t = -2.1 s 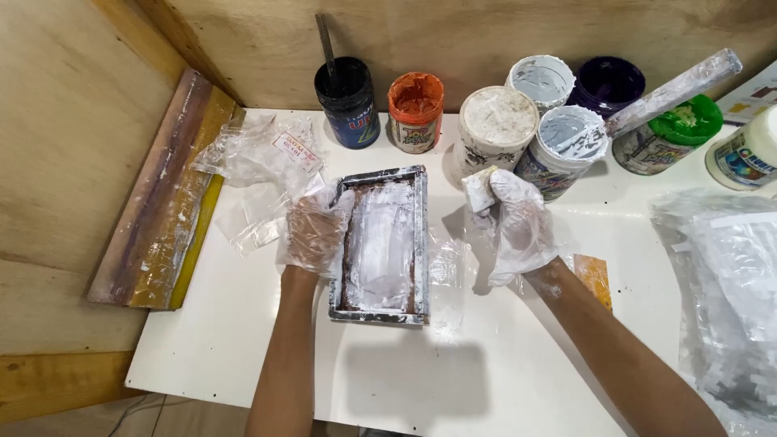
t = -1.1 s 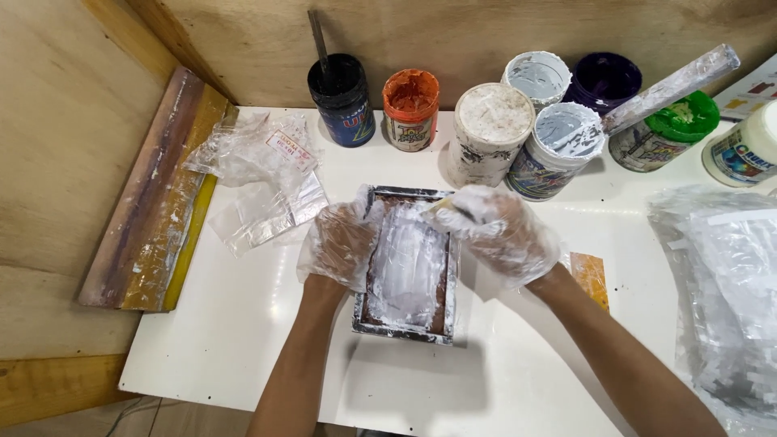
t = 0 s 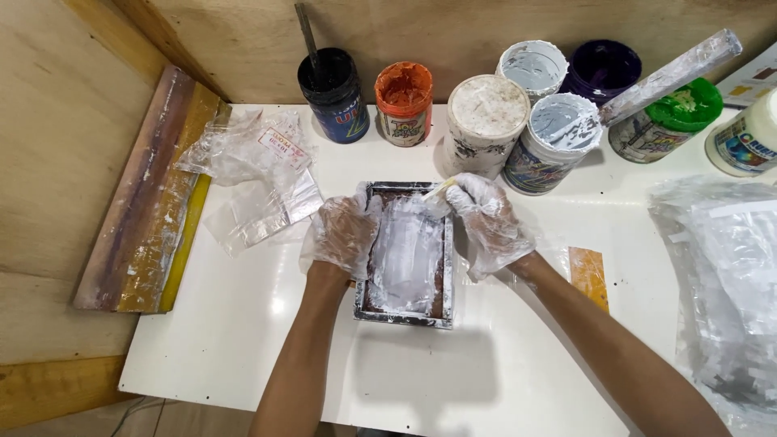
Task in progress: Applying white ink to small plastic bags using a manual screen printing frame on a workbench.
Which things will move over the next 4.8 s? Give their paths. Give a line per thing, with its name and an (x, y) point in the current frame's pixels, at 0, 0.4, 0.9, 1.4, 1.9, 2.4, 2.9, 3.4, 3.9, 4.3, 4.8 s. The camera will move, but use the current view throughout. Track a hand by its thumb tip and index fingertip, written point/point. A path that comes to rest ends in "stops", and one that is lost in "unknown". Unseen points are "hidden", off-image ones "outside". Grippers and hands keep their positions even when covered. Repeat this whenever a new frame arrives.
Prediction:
small ink-stained screen printing frame: (406, 254) (403, 254) (340, 222) (321, 216) (323, 217) (322, 218) (345, 224) (289, 211) (297, 211) (299, 212) (317, 218)
small ink-covered squeegee: (437, 200) (433, 204) (450, 205) (412, 229) (389, 243) (409, 221) (441, 191) (414, 219) (414, 223) (388, 284) (407, 235)
left hand: (375, 181)/(360, 189) (367, 184)/(356, 196) (305, 190)/(294, 192) (287, 180)/(272, 175) (286, 181)/(270, 175) (287, 179)/(271, 174) (307, 183)/(292, 180) (257, 186)/(240, 183) (264, 180)/(246, 179) (266, 179)/(249, 178) (283, 177)/(267, 176)
right hand: (441, 180)/(438, 176) (426, 190)/(424, 190) (452, 198)/(448, 201) (409, 211)/(399, 219) (395, 208)/(386, 221) (421, 184)/(409, 201) (450, 174)/(436, 191) (409, 195)/(402, 212) (397, 253)/(392, 243) (393, 274)/(397, 280) (400, 247)/(408, 256)

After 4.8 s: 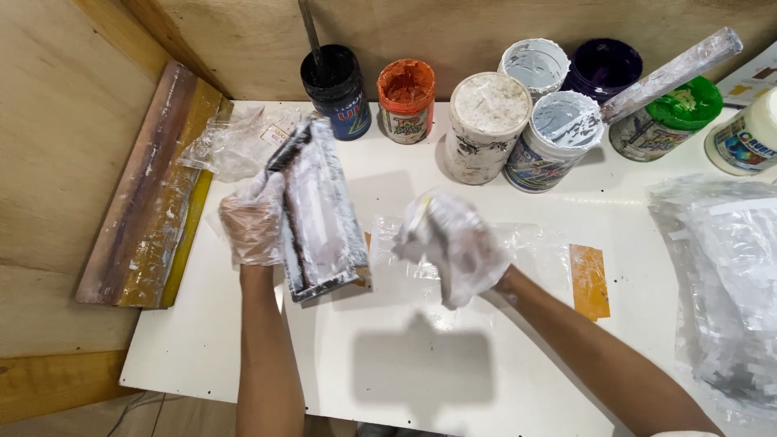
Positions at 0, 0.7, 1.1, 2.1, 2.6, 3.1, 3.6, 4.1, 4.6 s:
small ink-stained screen printing frame: (319, 214) (403, 244) (408, 250) (412, 251) (409, 247) (412, 248) (412, 248) (414, 246) (401, 236)
small ink-covered squeegee: (410, 231) (440, 192) (441, 201) (425, 207) (413, 216) (413, 204) (414, 255) (475, 202) (485, 194)
left hand: (286, 172)/(270, 172) (361, 183)/(339, 196) (370, 189)/(357, 196) (387, 197)/(368, 197) (388, 217)/(376, 188) (386, 224)/(383, 189) (385, 235)/(384, 195) (385, 189)/(364, 205) (364, 196)/(347, 180)
right hand: (403, 242)/(411, 251) (438, 199)/(440, 189) (445, 199)/(442, 183) (436, 203)/(432, 203) (419, 227)/(415, 237) (415, 207)/(415, 222) (412, 267)/(419, 282) (484, 269)/(473, 203) (488, 190)/(488, 201)

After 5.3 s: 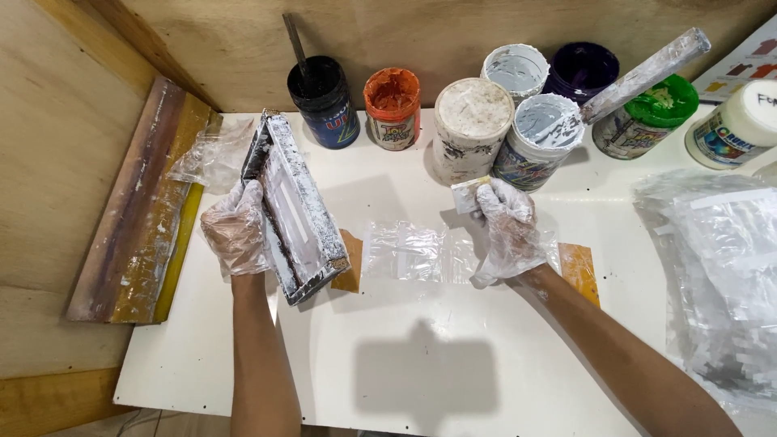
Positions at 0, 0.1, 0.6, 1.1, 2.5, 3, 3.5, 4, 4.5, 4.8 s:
small ink-stained screen printing frame: (295, 212) (296, 214) (391, 253) (448, 269) (453, 260) stops
small ink-covered squeegee: (469, 194) (475, 192) (500, 189) (490, 193) (470, 201) (446, 219) (444, 242) (451, 303) (465, 228) (454, 241)
left hand: (258, 183)/(243, 185) (261, 181)/(246, 183) (352, 214)/(343, 191) (413, 232)/(398, 224) (417, 210)/(398, 207) (433, 219)/(422, 191) (427, 225)/(417, 195) (429, 219)/(417, 188) (425, 198)/(418, 191) (423, 213)/(420, 199)
right hand: (475, 214)/(498, 183) (477, 222)/(504, 180) (492, 232)/(507, 185) (504, 181)/(491, 191) (464, 192)/(469, 188) (438, 219)/(449, 221) (442, 258)/(447, 268) (484, 306)/(456, 296) (463, 223)/(468, 227) (458, 251)/(458, 248)

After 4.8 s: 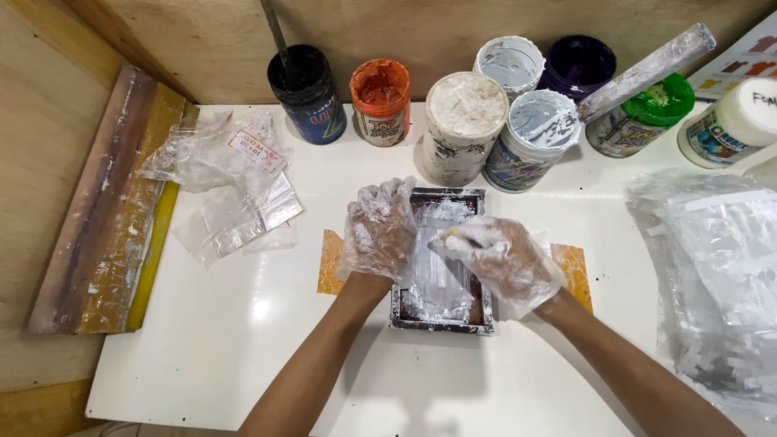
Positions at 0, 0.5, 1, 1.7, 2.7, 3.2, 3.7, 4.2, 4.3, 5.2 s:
small ink-stained screen printing frame: (441, 261) (440, 261) (442, 261) (440, 260) (441, 261) (443, 262) (440, 255) (335, 226) (329, 221) (491, 268)
small ink-covered squeegee: (446, 242) (437, 288) (465, 263) (448, 288) (483, 243) (509, 223) (516, 221) (527, 219) (532, 216) (569, 205)
left hand: (413, 213)/(410, 198) (411, 210)/(409, 188) (419, 214)/(405, 185) (416, 217)/(410, 198) (407, 205)/(397, 173) (412, 202)/(388, 189) (408, 225)/(382, 227) (304, 187)/(286, 173) (297, 187)/(277, 176) (433, 236)/(418, 217)
right hand: (450, 252)/(450, 249) (457, 301)/(439, 287) (559, 298)/(514, 243) (460, 280)/(462, 276) (501, 317)/(505, 256) (510, 303)/(530, 216) (511, 295)/(517, 231) (520, 284)/(529, 233) (529, 273)/(535, 232) (594, 183)/(588, 188)

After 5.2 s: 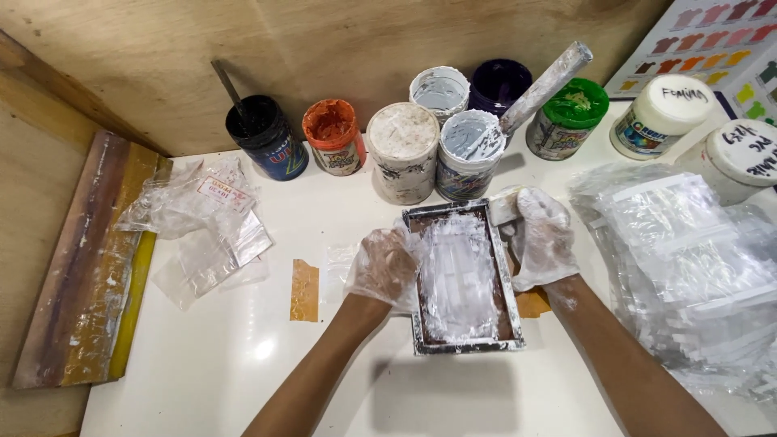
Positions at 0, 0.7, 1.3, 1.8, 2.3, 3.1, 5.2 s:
small ink-stained screen printing frame: (461, 277) (452, 272) (439, 270) (393, 269) (447, 272) stops
small ink-covered squeegee: (504, 208) (482, 212) (484, 208) (502, 205) (479, 215) (471, 217) (453, 308)
left hand: (403, 253)/(387, 236) (404, 250)/(401, 239) (397, 249)/(387, 239) (367, 233)/(352, 226) (368, 233)/(372, 233) (403, 252)/(397, 241) (425, 237)/(410, 200)
right hand: (521, 185)/(517, 191) (487, 187)/(479, 184) (496, 190)/(486, 184) (487, 252)/(499, 208) (483, 236)/(477, 205) (477, 203)/(470, 206) (476, 312)/(437, 301)

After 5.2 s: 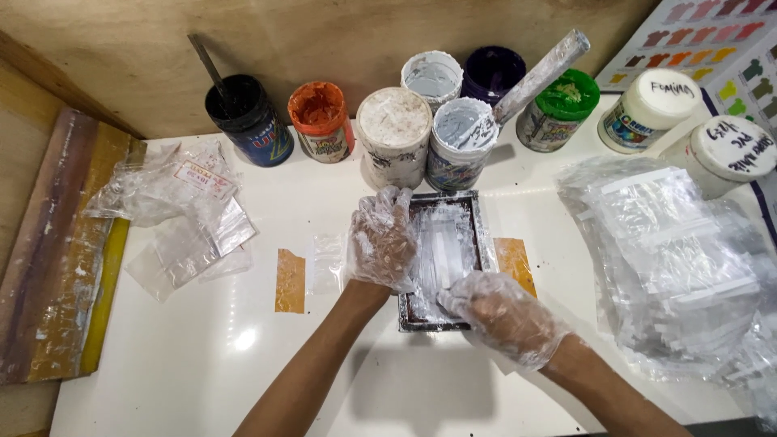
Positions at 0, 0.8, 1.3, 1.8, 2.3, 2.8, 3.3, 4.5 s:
small ink-covered squeegee: (448, 301) (441, 241) (446, 290) (452, 302) (459, 246) (436, 234) (452, 309) (463, 207)
left hand: (420, 230)/(405, 191) (412, 225)/(410, 194) (412, 226)/(411, 192) (416, 224)/(409, 194) (412, 223)/(411, 195) (410, 224)/(408, 196) (417, 226)/(406, 194) (374, 257)/(368, 210)
right hand: (471, 305)/(433, 294) (435, 273)/(432, 273) (466, 291)/(454, 289) (481, 310)/(446, 301) (460, 247)/(456, 247) (459, 258)/(441, 241) (475, 302)/(437, 301) (474, 228)/(486, 242)

